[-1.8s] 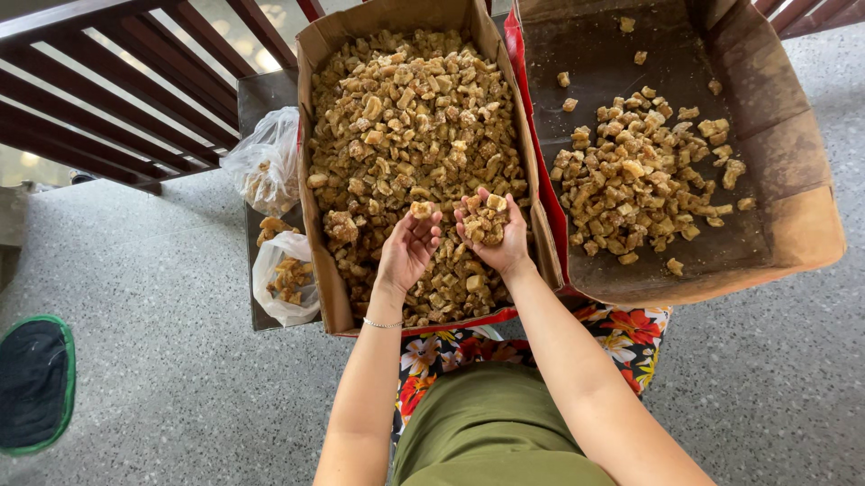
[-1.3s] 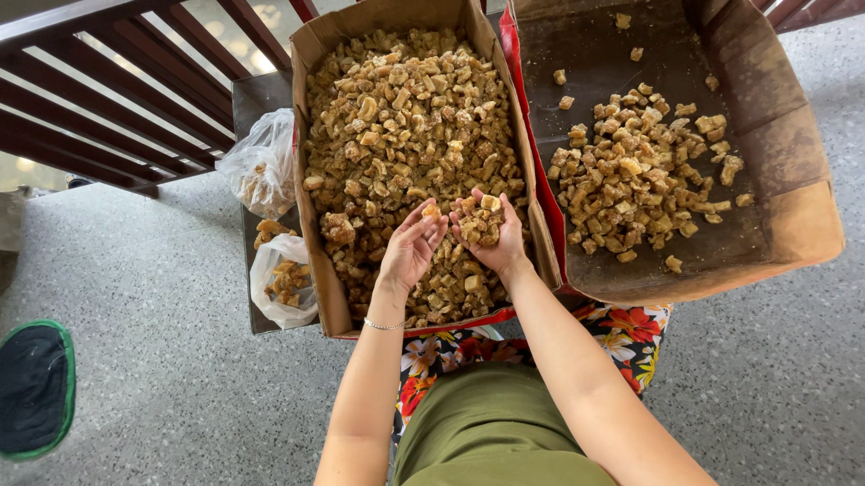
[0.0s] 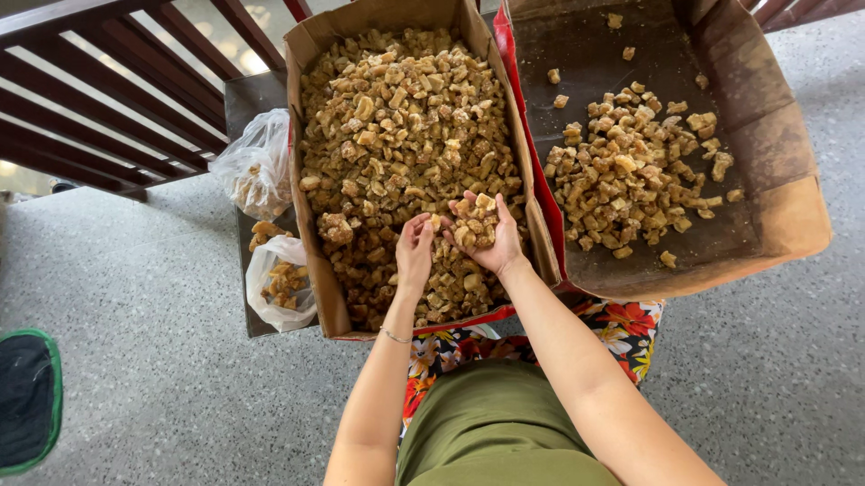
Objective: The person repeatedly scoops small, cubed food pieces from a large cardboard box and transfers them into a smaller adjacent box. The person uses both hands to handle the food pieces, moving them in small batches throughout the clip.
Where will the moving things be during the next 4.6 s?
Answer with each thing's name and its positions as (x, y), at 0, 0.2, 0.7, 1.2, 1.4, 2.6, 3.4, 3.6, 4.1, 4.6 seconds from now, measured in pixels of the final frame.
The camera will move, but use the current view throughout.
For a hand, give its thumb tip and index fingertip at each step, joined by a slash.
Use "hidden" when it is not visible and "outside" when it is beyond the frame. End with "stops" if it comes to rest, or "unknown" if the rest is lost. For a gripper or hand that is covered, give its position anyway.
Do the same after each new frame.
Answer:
handful of tan food cubes: (474, 223) (480, 224) (588, 166) (629, 135) hidden hidden hidden hidden hidden hidden
handful of tan food cubes: hidden hidden hidden hidden hidden (473, 234) (497, 221) (494, 221) (472, 229) (467, 237)
left hand: (428, 224)/(426, 216) (439, 241)/(437, 218) (461, 252)/(451, 228) (476, 268)/(456, 237) (471, 266)/(459, 238) (467, 195)/(472, 188) (472, 253)/(469, 221) (450, 255)/(445, 235) (446, 232)/(441, 231) (459, 236)/(443, 235)
right hand: (501, 195)/(468, 194) (498, 195)/(476, 196) (626, 139)/(597, 140) (683, 85)/(682, 103) (537, 143)/(538, 134) (498, 195)/(462, 200) (521, 194)/(503, 192) (519, 194)/(502, 192) (498, 197)/(470, 201) (477, 212)/(465, 217)

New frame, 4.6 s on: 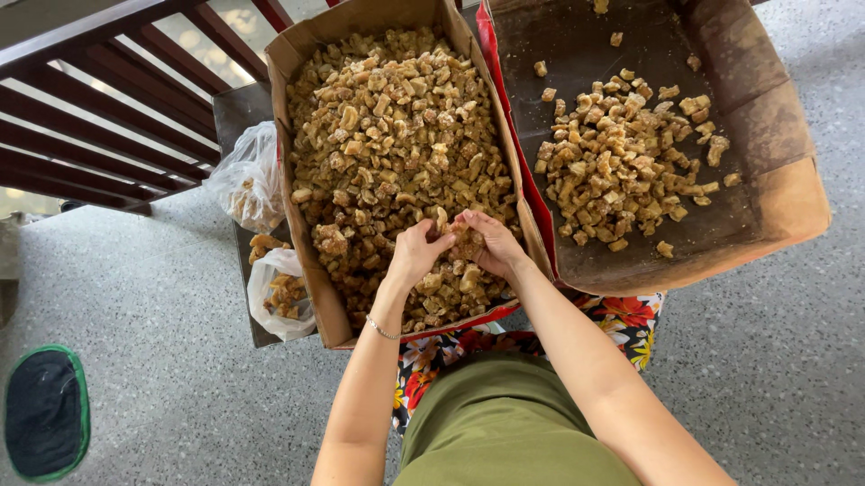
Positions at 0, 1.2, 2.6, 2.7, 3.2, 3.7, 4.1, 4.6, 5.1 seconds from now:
handful of tan food cubes: (461, 238) (473, 230) (477, 227) (476, 224) (482, 222) (484, 218) (487, 217) (479, 223) (478, 221)
left hand: (452, 237)/(436, 237) (463, 197)/(474, 185) (469, 207)/(476, 200) (460, 204)/(458, 187) (427, 211)/(426, 194) (429, 257)/(416, 239) (429, 274)/(426, 250) (460, 228)/(474, 181) (453, 217)/(464, 184)
right hand: (469, 211)/(458, 217) (497, 190)/(462, 201) (508, 189)/(465, 195) (504, 190)/(466, 193) (499, 193)/(473, 191) (506, 187)/(476, 181) (505, 187)/(476, 181) (497, 190)/(464, 191) (495, 191)/(465, 192)

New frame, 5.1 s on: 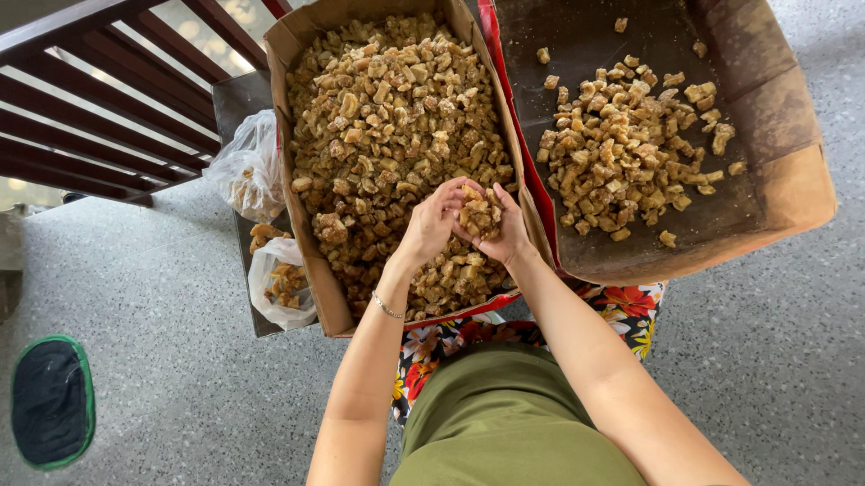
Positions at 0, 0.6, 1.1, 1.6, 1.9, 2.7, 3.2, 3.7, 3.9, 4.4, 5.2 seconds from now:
handful of tan food cubes: (480, 213) (514, 210) hidden hidden hidden hidden hidden hidden hidden hidden hidden
handful of tan food cubes: hidden hidden hidden hidden hidden (477, 212) (474, 213) (467, 217) (462, 220) (463, 225) (483, 213)
left hand: (455, 210)/(465, 177) (462, 307)/(441, 252) (445, 298)/(428, 252) (442, 293)/(418, 254) (441, 292)/(424, 262) (450, 222)/(459, 199) (481, 234)/(465, 206) (438, 207)/(449, 208) (439, 208)/(449, 214) (445, 214)/(442, 214) (453, 221)/(464, 176)
right hand: (497, 183)/(466, 184) (530, 180)/(513, 179) (646, 69)/(673, 88) (429, 238)/(424, 237) (447, 226)/(442, 224) (495, 184)/(460, 185) (492, 188)/(463, 182) (481, 190)/(465, 201) (467, 205)/(455, 205) (466, 204)/(463, 207) (508, 186)/(469, 190)

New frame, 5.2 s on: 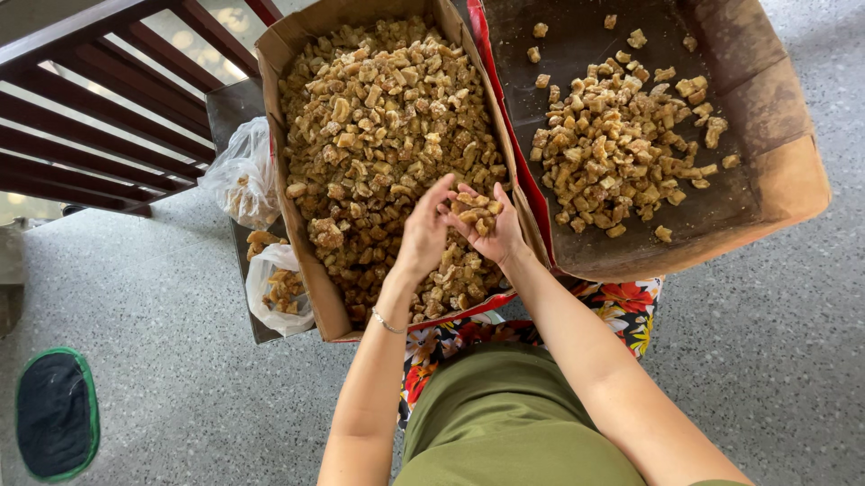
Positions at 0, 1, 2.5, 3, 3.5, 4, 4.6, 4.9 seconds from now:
handful of tan food cubes: (477, 212) (477, 210) (459, 227) (482, 212) (478, 209) (597, 122) hidden hidden
left hand: (447, 220)/(456, 175) (426, 244)/(415, 221) (425, 194)/(442, 203) (477, 209)/(477, 199) (427, 221)/(425, 200) (449, 260)/(419, 230) (441, 268)/(420, 244) (432, 269)/(428, 248)
right hand: (501, 183)/(462, 189) (492, 185)/(464, 180) (456, 210)/(451, 206) (497, 179)/(468, 185) (493, 179)/(469, 182) (632, 90)/(602, 100) (484, 169)/(480, 175) (474, 195)/(468, 198)

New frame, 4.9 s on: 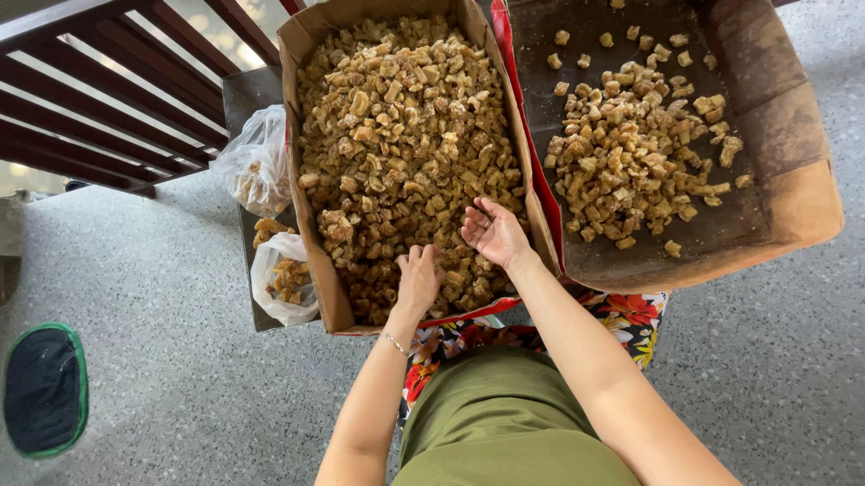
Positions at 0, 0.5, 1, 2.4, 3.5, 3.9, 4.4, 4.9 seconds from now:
handful of tan food cubes: hidden (467, 220) (482, 225) (503, 212) (471, 223) (476, 224) stops
left hand: (440, 271)/(436, 250) (451, 215)/(451, 191) (470, 223)/(468, 195) (494, 276)/(494, 228) (473, 218)/(450, 213) (460, 229)/(455, 203) (442, 198)/(443, 187) (432, 199)/(437, 190)
right hand: (486, 200)/(480, 203) (492, 189)/(457, 196) (507, 189)/(465, 196) (530, 180)/(503, 179) (484, 192)/(458, 202) (489, 189)/(458, 198) (504, 183)/(467, 190) (501, 183)/(463, 190)

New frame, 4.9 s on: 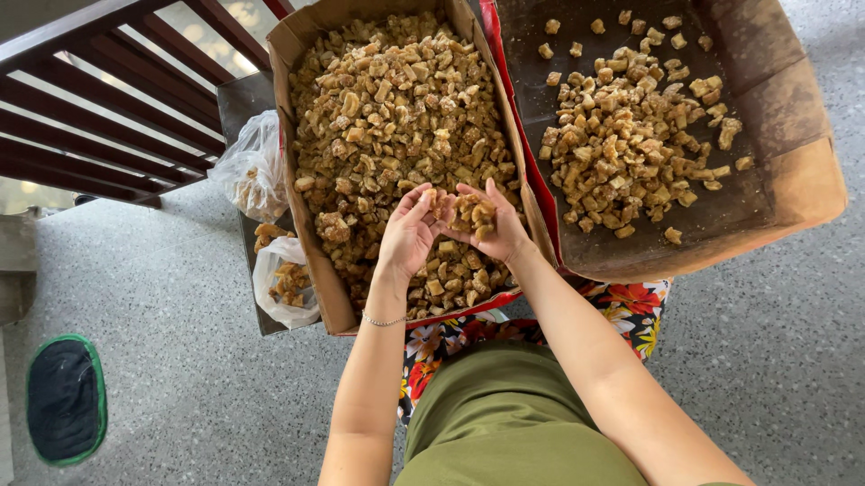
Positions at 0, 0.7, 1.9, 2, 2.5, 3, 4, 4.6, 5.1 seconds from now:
handful of tan food cubes: (472, 215) (480, 215) (468, 232) (467, 230) (462, 230) (461, 226) (471, 219) (477, 217) (617, 92)
left hand: (424, 196)/(429, 186) (464, 195)/(463, 184) (456, 205)/(449, 212) (450, 202)/(441, 212) (441, 203)/(445, 206) (441, 193)/(441, 197) (437, 184)/(439, 188) (442, 267)/(410, 228) (450, 271)/(418, 242)
right hand: (494, 177)/(456, 186) (500, 176)/(457, 186) (467, 198)/(455, 211) (465, 199)/(453, 212) (457, 209)/(449, 210) (458, 206)/(452, 206) (483, 185)/(452, 193) (490, 184)/(466, 188) (692, 63)/(640, 87)

